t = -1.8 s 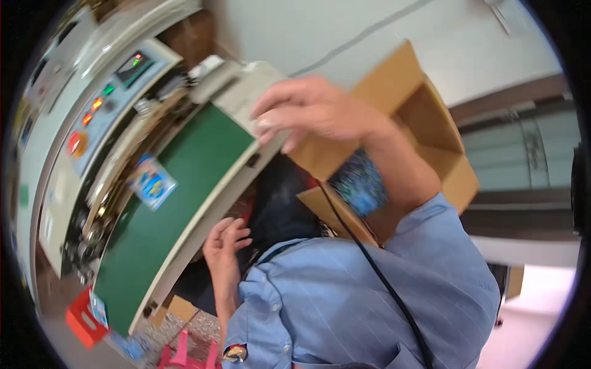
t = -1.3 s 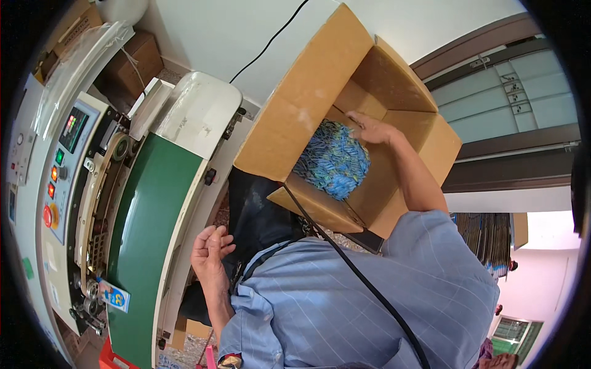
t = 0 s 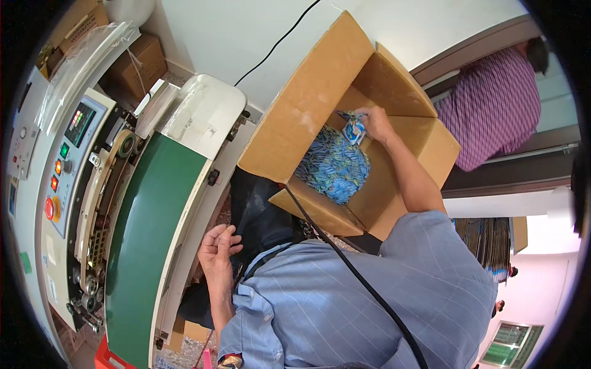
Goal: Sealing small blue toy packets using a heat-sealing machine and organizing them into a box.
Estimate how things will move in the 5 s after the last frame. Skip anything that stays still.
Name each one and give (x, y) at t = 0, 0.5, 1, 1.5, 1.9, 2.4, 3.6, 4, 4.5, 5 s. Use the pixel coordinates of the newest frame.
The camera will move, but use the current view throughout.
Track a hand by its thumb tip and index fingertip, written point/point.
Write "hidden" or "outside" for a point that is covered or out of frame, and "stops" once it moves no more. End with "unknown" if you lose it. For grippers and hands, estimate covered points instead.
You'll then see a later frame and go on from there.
bunch of blue toy packets: (353, 127) (329, 137) (168, 190) (159, 234) (146, 244) (138, 240) (147, 246) (135, 238) stops
small blue toy packet: hidden hidden hidden hidden (156, 201) (155, 165) (109, 269) (109, 269) (109, 269) hidden
small blue toy packet: hidden hidden hidden hidden hidden hidden (148, 203) (160, 156) (147, 170) (107, 249)
left hand: (224, 230)/(225, 225) (296, 182)/(235, 105) (202, 195)/(178, 174) (196, 238)/(178, 226) (167, 247)/(143, 236) (153, 241)/(132, 235) (161, 239)/(141, 236) (146, 238)/(132, 232) stops
right hand: (365, 119)/(356, 114) (352, 107)/(326, 106) (187, 139)/(168, 116) (169, 229)/(151, 212) (164, 214)/(153, 209) (158, 165)/(157, 168) (158, 209)/(150, 207) (166, 151)/(162, 152) (145, 160)/(147, 166) (155, 178)/(150, 187)

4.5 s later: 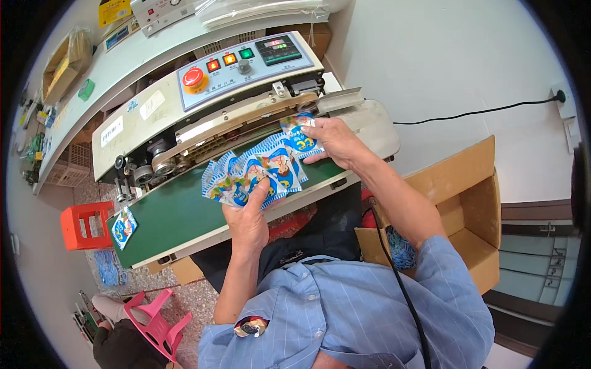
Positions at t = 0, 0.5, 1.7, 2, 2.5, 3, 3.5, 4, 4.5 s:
bunch of blue toy packets: (253, 173) (254, 174) (255, 178) (255, 175) (262, 173) (265, 178) (266, 171) hidden hidden
small blue toy packet: (301, 135) (223, 157) (223, 157) hidden hidden hidden hidden hidden hidden
small blue toy packet: hidden (308, 149) (206, 173) (206, 173) (206, 173) hidden hidden hidden hidden
small blue toy packet: hidden hidden (342, 129) (318, 125) (238, 155) (238, 155) (238, 155) hidden hidden
small blue toy packet: hidden hidden hidden hidden (295, 168) (336, 124) (271, 139) stops
small blue toy packet: hidden hidden hidden hidden hidden hidden (280, 169) (332, 123) (258, 150)
small blue toy packet: hidden hidden hidden hidden hidden hidden hidden (282, 176) (305, 163)
left hand: (265, 181)/(250, 166) (271, 179)/(255, 163) (276, 180)/(263, 165) (272, 181)/(264, 163) (291, 177)/(282, 161) (279, 181)/(282, 170) (282, 179)/(282, 167) (296, 182)/(304, 182) (322, 175)/(328, 174)
right hand: (305, 126)/(299, 131) (316, 148)/(299, 149) (345, 129)/(335, 130) (318, 121)/(311, 124) (299, 173)/(288, 165) (335, 123)/(329, 123) (308, 131)/(301, 136) (331, 120)/(325, 123) (309, 164)/(298, 168)

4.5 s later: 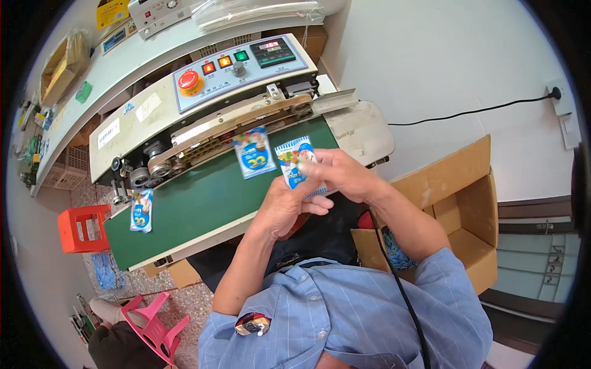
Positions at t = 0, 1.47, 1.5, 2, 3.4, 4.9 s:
small blue toy packet: (299, 164) (209, 198) (209, 198) (209, 198) hidden hidden
bunch of blue toy packets: hidden hidden hidden (422, 209) (293, 172) (267, 167)
left hand: (317, 176)/(323, 175) (325, 221)/(330, 220) (323, 221)/(329, 220) (323, 224)/(328, 222) (302, 186)/(297, 169) (277, 176)/(267, 162)
right hand: (304, 165)/(294, 169) (419, 215)/(423, 203) (415, 215)/(418, 201) (425, 214)/(425, 201) (327, 181)/(331, 168) (303, 154)/(290, 155)

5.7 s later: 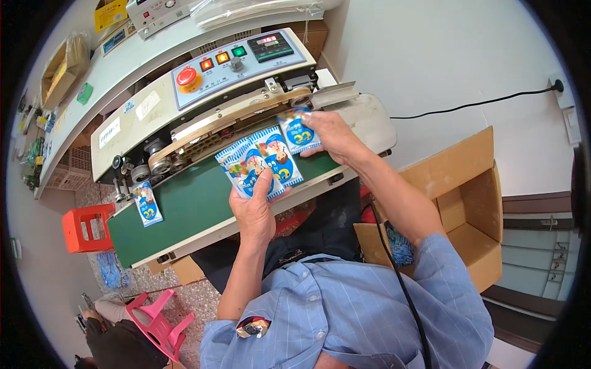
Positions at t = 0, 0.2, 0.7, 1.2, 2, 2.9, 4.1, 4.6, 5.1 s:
small blue toy packet: (299, 130) (266, 127) (266, 127) (266, 127) hidden hidden hidden hidden hidden
small blue toy packet: hidden hidden (318, 138) (317, 118) (201, 171) (201, 171) hidden hidden hidden
small blue toy packet: hidden hidden (288, 151) (305, 136) (331, 115) (201, 170) (201, 170) hidden hidden
small blue toy packet: hidden hidden hidden hidden hidden (340, 122) (187, 179) stops
small blue toy packet: hidden hidden hidden hidden hidden hidden (321, 120) (178, 201) (178, 201)
small blue toy packet: hidden hidden hidden hidden hidden hidden (270, 161) (298, 157) (312, 124)
right hand: (303, 113)/(294, 122) (310, 125)/(300, 133) (328, 129)/(313, 132) (325, 110)/(316, 116) (335, 112)/(327, 114) (346, 118)/(335, 120) (322, 110)/(315, 115) (300, 155)/(292, 158) (306, 118)/(303, 121)

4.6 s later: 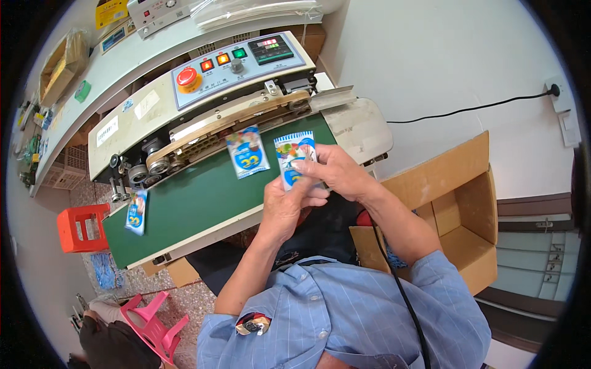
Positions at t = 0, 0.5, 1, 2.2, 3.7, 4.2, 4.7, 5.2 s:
small blue toy packet: (298, 160) (312, 128) (241, 158) (241, 158) hidden hidden hidden hidden
bunch of blue toy packets: hidden hidden hidden (424, 235) (438, 220) (307, 171) (259, 168) (249, 170)
small blue toy packet: hidden hidden hidden hidden hidden hidden (317, 146) (321, 120)
left hand: (308, 173)/(315, 169) (314, 192)/(320, 189) (318, 202)/(323, 197) (325, 213)/(328, 209) (416, 247)/(407, 170) (321, 190)/(304, 161) (279, 179)/(260, 160) (265, 184)/(248, 168)
right hand: (300, 157)/(291, 161) (306, 121)/(302, 124) (458, 176)/(450, 179) (422, 241)/(423, 228) (450, 225)/(447, 207) (359, 160)/(342, 127) (330, 145)/(314, 150) (329, 112)/(321, 119)

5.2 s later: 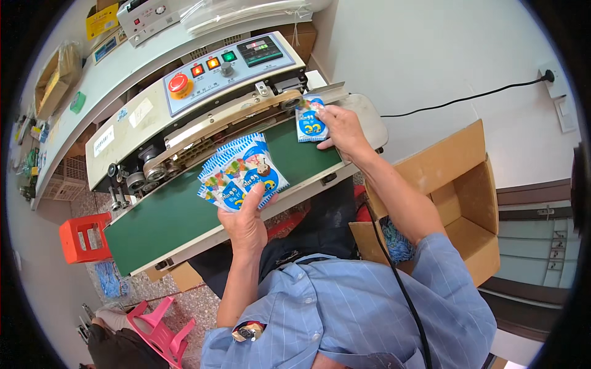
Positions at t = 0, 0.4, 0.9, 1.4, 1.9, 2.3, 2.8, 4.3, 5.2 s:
bunch of blue toy packets: (242, 173) (253, 171) (258, 179) (252, 178) (241, 182) (241, 182) (234, 191) (225, 196) (237, 194)
small blue toy packet: (311, 118) (258, 130) (258, 130) (258, 130) (258, 130) hidden hidden hidden hidden
pair of blue toy packets: hidden hidden hidden (278, 158) (288, 155) (292, 155) (328, 123) (160, 199) (160, 199)
pair of blue toy packets: hidden hidden hidden hidden hidden hidden hidden (258, 172) (330, 122)
left hand: (259, 185)/(242, 170) (268, 187)/(249, 169) (281, 193)/(264, 174) (271, 190)/(253, 173) (262, 189)/(244, 172) (261, 192)/(243, 173) (252, 199)/(233, 181) (248, 198)/(233, 181) (257, 198)/(246, 184)
right hand: (319, 110)/(313, 117) (305, 125)/(301, 126) (283, 167)/(275, 163) (279, 166)/(273, 160) (292, 157)/(283, 155) (291, 164)/(284, 150) (324, 126)/(321, 120) (270, 174)/(258, 180) (327, 122)/(324, 119)

